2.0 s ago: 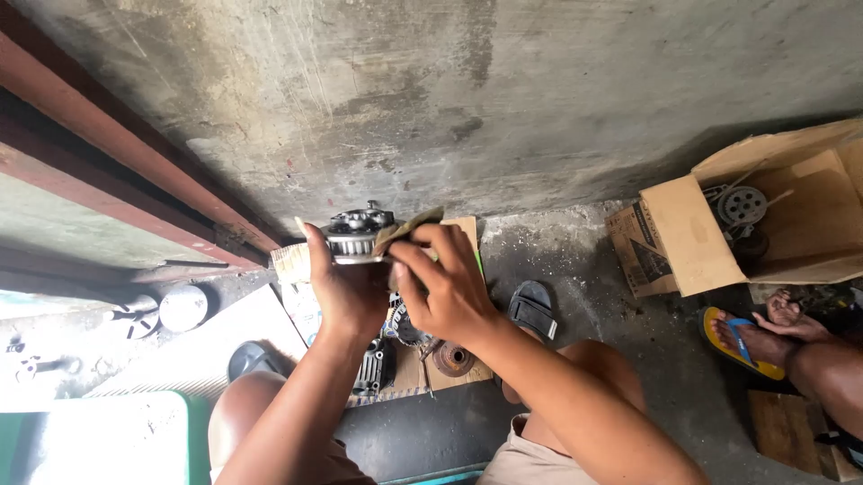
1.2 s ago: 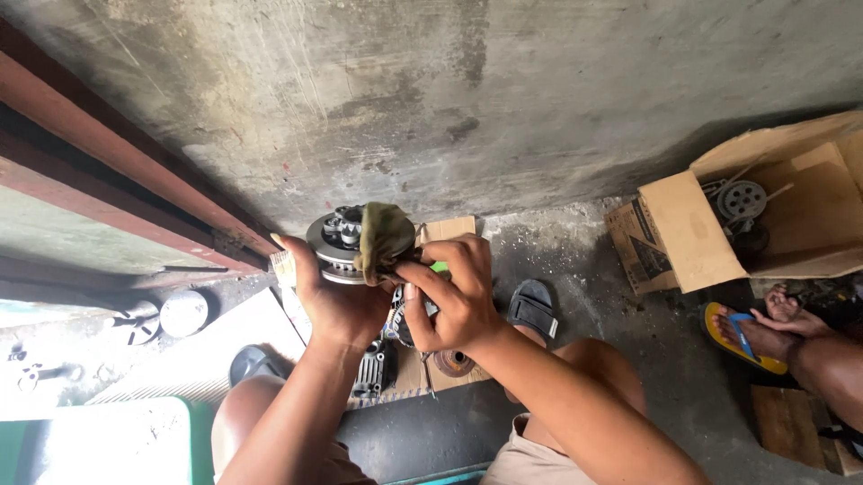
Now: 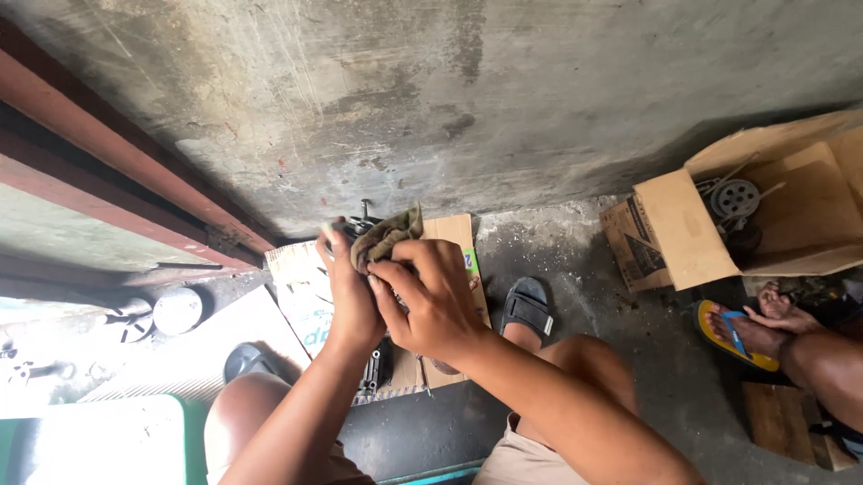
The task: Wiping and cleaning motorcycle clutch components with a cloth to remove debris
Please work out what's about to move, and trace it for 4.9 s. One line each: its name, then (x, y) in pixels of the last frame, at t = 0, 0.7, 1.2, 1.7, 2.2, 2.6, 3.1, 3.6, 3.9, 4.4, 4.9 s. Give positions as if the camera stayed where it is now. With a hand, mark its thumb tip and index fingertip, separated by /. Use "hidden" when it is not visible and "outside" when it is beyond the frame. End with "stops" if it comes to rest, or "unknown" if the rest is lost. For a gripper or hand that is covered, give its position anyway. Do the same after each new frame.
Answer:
round metal clutch assembly: (353, 237) (349, 247) (387, 267) (394, 275) (393, 274) (399, 291) (395, 311) (344, 258) (340, 252) (333, 251) (334, 246)
dirty olive-brown cloth: (386, 236) (387, 256) (406, 274) (424, 260) (416, 252) (419, 263) (401, 264) (397, 232) (375, 210) stops
left hand: (329, 236)/(342, 227) (322, 244)/(330, 210) (424, 336)/(365, 202) (432, 321)/(377, 217) (414, 294)/(378, 216) (435, 336)/(395, 241) (392, 383)/(374, 255) (281, 250)/(333, 217) (276, 244)/(328, 209) (267, 246)/(320, 210) (277, 234)/(338, 209)
right hand: (370, 279)/(369, 269) (384, 287)/(363, 271) (426, 277)/(408, 255) (437, 289)/(413, 256) (408, 292)/(405, 238) (415, 287)/(402, 244) (453, 221)/(395, 244) (410, 223)/(389, 226) (408, 236)/(390, 232) (404, 260)/(388, 251) (413, 258)/(395, 228)

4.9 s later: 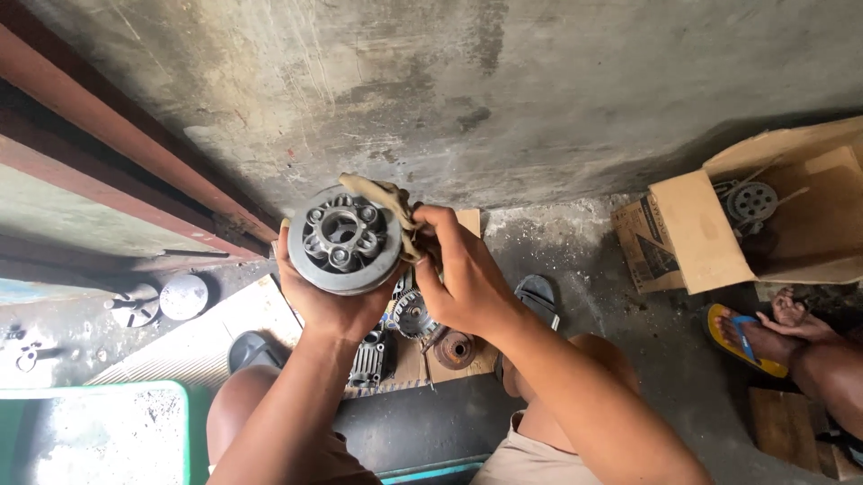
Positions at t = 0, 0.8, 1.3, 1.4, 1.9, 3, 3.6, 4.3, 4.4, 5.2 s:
round metal clutch assembly: (344, 240) (391, 271) (412, 283) (410, 284) (410, 291) (416, 290) (425, 320) (429, 313) (430, 313) (420, 305)
dirty olive-brown cloth: (387, 202) (430, 205) (443, 236) (435, 244) (442, 276) (419, 223) (407, 309) (409, 296) (412, 299) (372, 284)
left hand: (286, 227)/(348, 202) (329, 248)/(367, 211) (436, 332)/(410, 222) (436, 336)/(409, 223) (420, 326)/(411, 242) (439, 339)/(403, 242) (393, 344)/(454, 256) (400, 336)/(443, 252) (414, 355)/(454, 264) (340, 333)/(416, 245)
right hand: (424, 255)/(407, 224) (457, 207)/(449, 209) (455, 242)/(447, 249) (448, 267)/(441, 268) (458, 306)/(436, 295) (439, 235)/(409, 220) (473, 297)/(431, 305) (455, 266)/(437, 282) (457, 272)/(448, 249) (421, 356)/(407, 271)

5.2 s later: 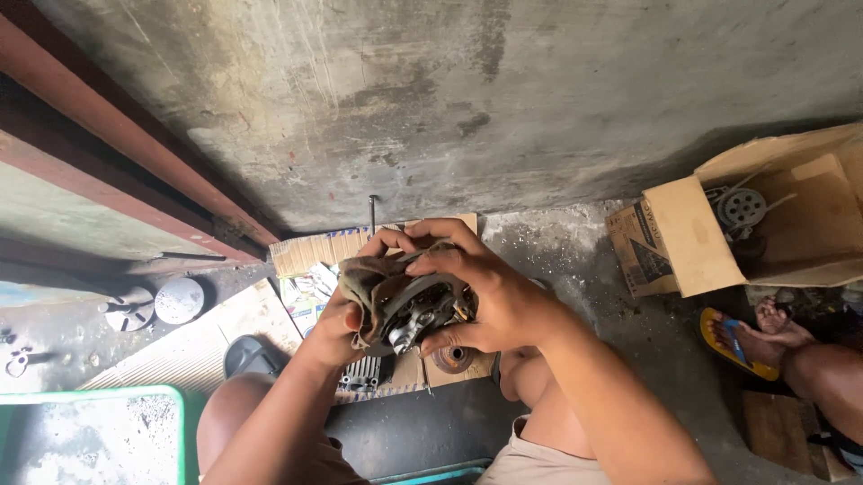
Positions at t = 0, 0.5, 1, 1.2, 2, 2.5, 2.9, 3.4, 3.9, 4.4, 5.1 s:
round metal clutch assembly: (421, 304) (433, 306) (451, 290) (456, 290) (474, 251) (464, 243) (467, 233) (471, 230) (465, 227) (431, 221) (382, 207)
dirty olive-brown cloth: (374, 283) (363, 282) (358, 306) (364, 311) (387, 316) (398, 298) (423, 293) (410, 244) (420, 274) (377, 256) (331, 235)
left hand: (344, 330)/(416, 246) (302, 354)/(390, 227) (379, 275)/(396, 283) (364, 283)/(402, 285) (392, 277)/(402, 265) (403, 272)/(407, 259) (427, 278)/(430, 276) (421, 271)/(403, 222) (430, 274)/(411, 225) (441, 270)/(379, 208) (376, 234)/(332, 206)
right hand: (421, 354)/(408, 271) (438, 341)/(428, 275) (457, 322)/(455, 266) (462, 326)/(467, 260) (477, 277)/(517, 208) (477, 236)/(494, 210) (482, 218)/(493, 205) (486, 212)/(497, 202) (481, 215)/(490, 205) (495, 219)/(476, 214) (430, 236)/(432, 225)

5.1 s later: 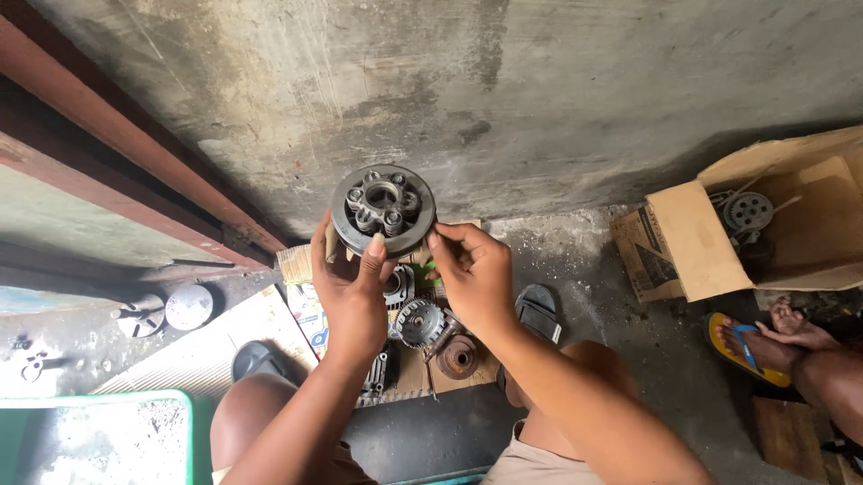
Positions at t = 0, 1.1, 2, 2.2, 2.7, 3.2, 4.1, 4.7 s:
round metal clutch assembly: (383, 212) (421, 244) (419, 268) (425, 275) (431, 299) (428, 299) (413, 288) (401, 276)
dirty olive-brown cloth: (333, 240) (365, 239) (422, 303) (428, 318) (444, 334) (442, 336) (437, 300) (432, 286)
left hand: (377, 238)/(335, 212) (391, 237)/(397, 213) (456, 316)/(397, 228) (442, 322)/(399, 223) (430, 355)/(420, 250) (426, 358)/(419, 242) (423, 344)/(408, 237) (423, 321)/(387, 224)
right hand: (431, 240)/(432, 229) (422, 282)/(421, 217) (423, 292)/(441, 247) (434, 325)/(434, 223) (449, 332)/(427, 267) (445, 383)/(423, 265) (444, 292)/(433, 276) (427, 303)/(424, 281)

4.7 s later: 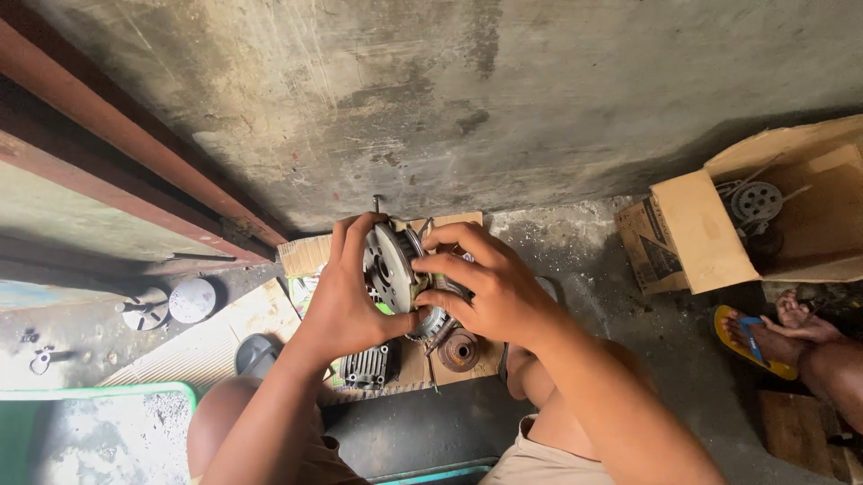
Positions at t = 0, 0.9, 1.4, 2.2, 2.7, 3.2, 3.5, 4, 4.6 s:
round metal clutch assembly: (396, 269) (425, 291) (445, 316) (376, 282) (378, 246) (372, 244) (340, 223) (394, 229) (405, 249)
dirty olive-brown cloth: (426, 279) (455, 258) (439, 279) (441, 261) (387, 287) (398, 282) (400, 250) (429, 261) (428, 274)
left hand: (418, 315)/(382, 217) (419, 327)/(446, 258) (456, 376)/(426, 255) (371, 335)/(391, 235) (314, 258)/(386, 222) (344, 268)/(346, 218) (341, 233)/(318, 206) (416, 258)/(363, 198) (430, 295)/(380, 198)
right hand: (422, 296)/(419, 274) (449, 229)/(448, 227) (436, 236)/(437, 241) (441, 238)/(436, 257) (444, 236)/(441, 259) (441, 236)/(436, 261) (416, 262)/(418, 277) (440, 259)/(434, 273) (429, 260)/(429, 274)

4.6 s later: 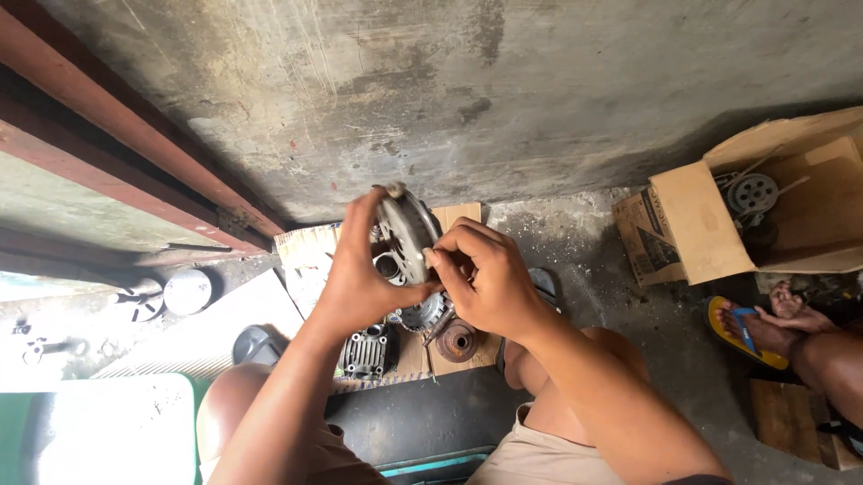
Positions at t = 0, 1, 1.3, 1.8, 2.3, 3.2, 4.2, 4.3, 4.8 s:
round metal clutch assembly: (409, 238) (419, 263) (418, 260) (418, 255) (429, 270) (444, 306) (363, 215) (364, 214) (403, 232)
dirty olive-brown cloth: (433, 263) (447, 279) (442, 272) (444, 270) (451, 266) (453, 248) (423, 243) (425, 245) (434, 244)
left hand: (434, 284)/(383, 186) (434, 321)/(415, 206) (447, 304)/(420, 204) (452, 301)/(409, 201) (442, 331)/(424, 213) (443, 366)/(438, 242) (314, 218)/(367, 191) (316, 214)/(368, 187) (402, 244)/(379, 203)
right hand: (433, 249)/(434, 263) (438, 246)/(451, 260) (442, 246)/(442, 255) (442, 271)/(446, 275) (441, 246)/(445, 251) (464, 208)/(463, 211) (431, 260)/(425, 266) (427, 265)/(422, 271) (444, 245)/(432, 251)

